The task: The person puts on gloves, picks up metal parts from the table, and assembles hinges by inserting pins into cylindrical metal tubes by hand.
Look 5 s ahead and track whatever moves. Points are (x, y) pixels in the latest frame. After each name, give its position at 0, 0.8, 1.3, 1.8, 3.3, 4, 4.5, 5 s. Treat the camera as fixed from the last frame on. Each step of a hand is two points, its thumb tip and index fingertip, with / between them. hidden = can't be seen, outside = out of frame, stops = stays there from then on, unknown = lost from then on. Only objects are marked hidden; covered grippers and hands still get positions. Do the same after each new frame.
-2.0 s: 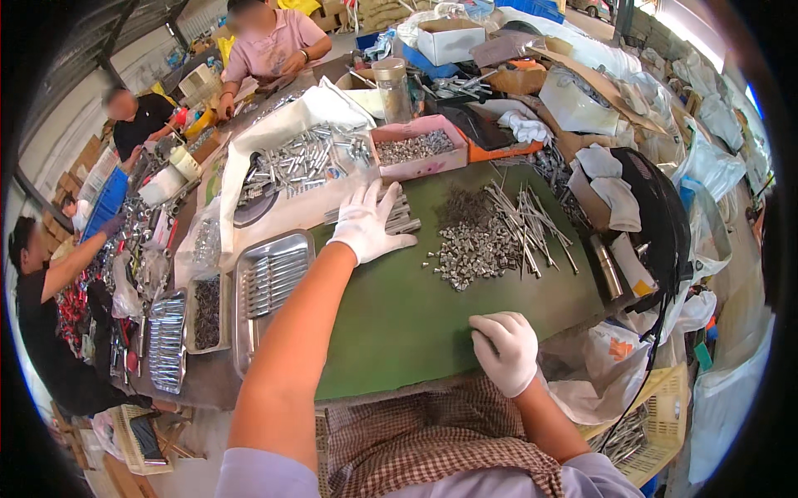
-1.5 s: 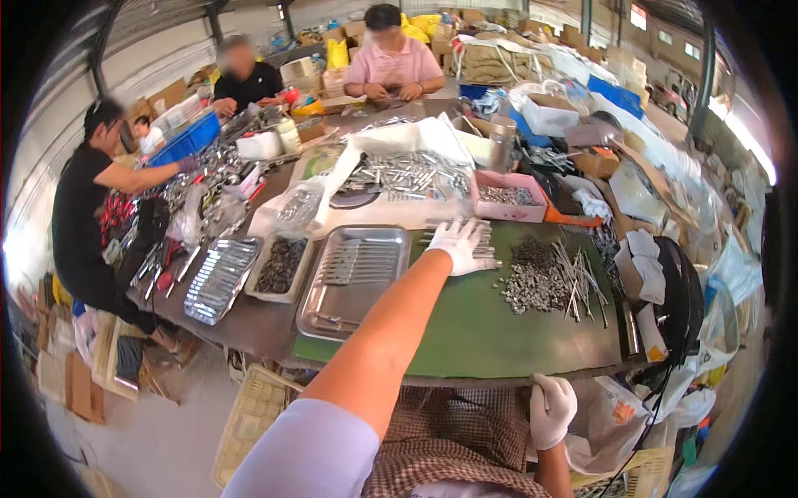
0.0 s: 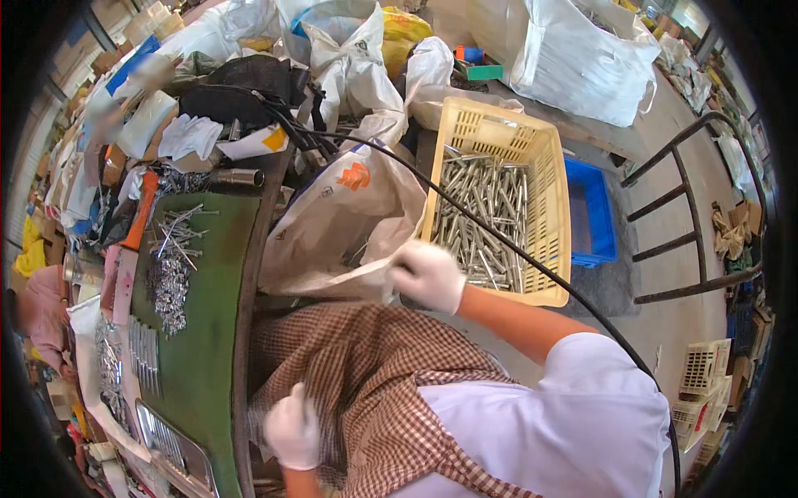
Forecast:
bunch of metal tubes: hidden hidden hidden hidden (261, 443) (182, 443) (169, 475) (309, 415)
left hand: (306, 404)/(299, 388) (295, 439)/(279, 435) (298, 440)/(287, 434) (314, 395)/(304, 382) (236, 441)/(235, 440) (155, 446)/(161, 441) (142, 481)/(152, 475) (289, 422)/(292, 398)
right hand: (396, 271)/(400, 269) (457, 221)/(485, 196) (485, 211)/(496, 203) (505, 206)/(502, 200) (313, 428)/(280, 398) (241, 412)/(227, 400) (268, 433)/(245, 419) (267, 411)/(269, 402)

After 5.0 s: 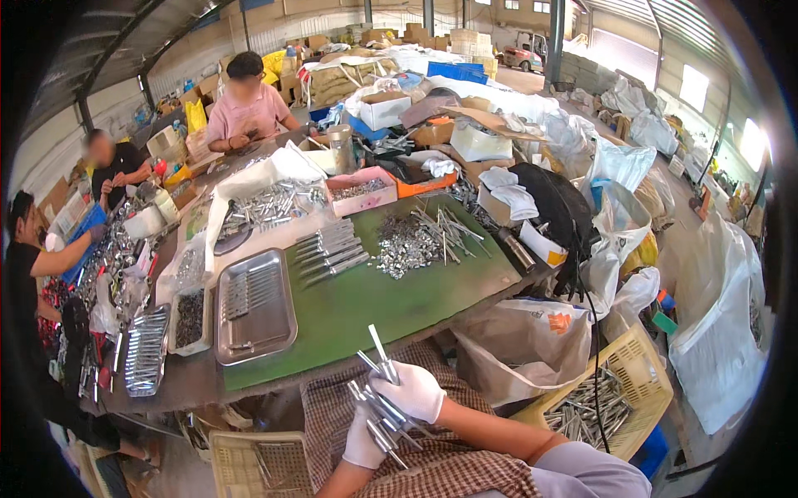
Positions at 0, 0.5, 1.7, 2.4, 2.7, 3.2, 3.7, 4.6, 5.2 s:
bunch of metal tubes: (384, 411) (391, 421) (358, 281) (308, 359) (316, 366) (283, 359) (279, 363) (281, 369) (281, 370)
metal hinge pin: (256, 342) (256, 342) (256, 342) (256, 342) (254, 347) (237, 283) (235, 298) (245, 325) hidden
left hand: (360, 399)/(379, 391) (388, 401)/(401, 390) (367, 296)/(357, 266) (295, 359)/(297, 351) (299, 373)/(293, 362) (300, 361)/(270, 356) (296, 366)/(263, 352) (290, 365)/(275, 358) (268, 371)/(274, 356)
right hand: (374, 379)/(375, 376) (388, 432)/(369, 428) (341, 299)/(331, 270) (258, 311)/(248, 299) (258, 343)/(251, 330) (240, 284)/(227, 261) (242, 302)/(222, 280) (254, 334)/(230, 315) (248, 304)/(250, 303)

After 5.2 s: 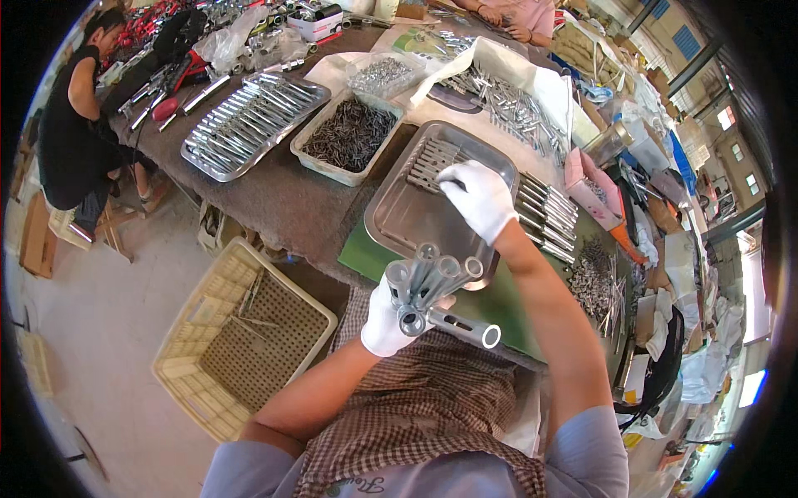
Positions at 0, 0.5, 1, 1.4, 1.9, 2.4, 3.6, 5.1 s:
bunch of metal tubes: (430, 293) (432, 280) (439, 294) (450, 299) (453, 305) (438, 283) stops
metal hinge pin: (439, 190) (440, 190) (480, 218) (478, 247) (467, 263) hidden hidden hidden
metal hinge pin: (444, 187) (444, 187) (444, 187) (444, 187) (444, 187) (438, 183) (496, 227) hidden
left hand: (420, 285)/(432, 268) (446, 302)/(428, 260) (445, 306)/(428, 268) (449, 309)/(432, 269) (452, 314)/(439, 275) (444, 306)/(426, 259) (448, 305)/(426, 251) (444, 310)/(419, 252)
right hand: (447, 185)/(444, 183) (438, 194)/(436, 177) (476, 241)/(470, 195) (478, 262)/(467, 232) (469, 201)/(456, 184) (430, 189)/(434, 177) (484, 251)/(482, 208) (434, 184)/(435, 171)

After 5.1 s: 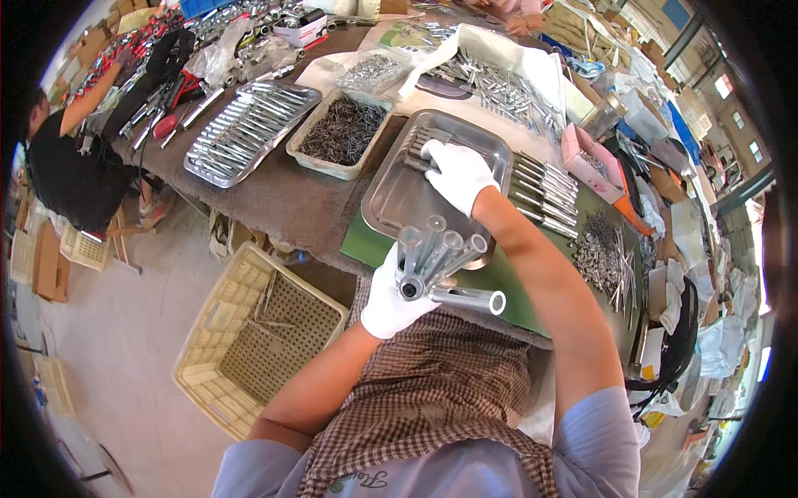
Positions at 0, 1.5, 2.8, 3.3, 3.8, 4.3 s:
bunch of metal tubes: (434, 265) (353, 246) (413, 257) (414, 257) (437, 259) (404, 276)
metal hinge pin: (430, 167) (445, 243) hidden hidden hidden hidden
metal hinge pin: hidden (453, 160) (453, 160) (434, 159) (462, 158) (421, 207)
left hand: (447, 293)/(419, 238) (403, 258)/(380, 224) (442, 284)/(416, 241) (440, 290)/(415, 246) (442, 292)/(420, 240) (434, 285)/(413, 248)
right hand: (430, 171)/(430, 159) (468, 259)/(477, 229) (503, 283)/(494, 262) (438, 156)/(440, 156) (454, 147)/(452, 122) (439, 226)/(428, 184)

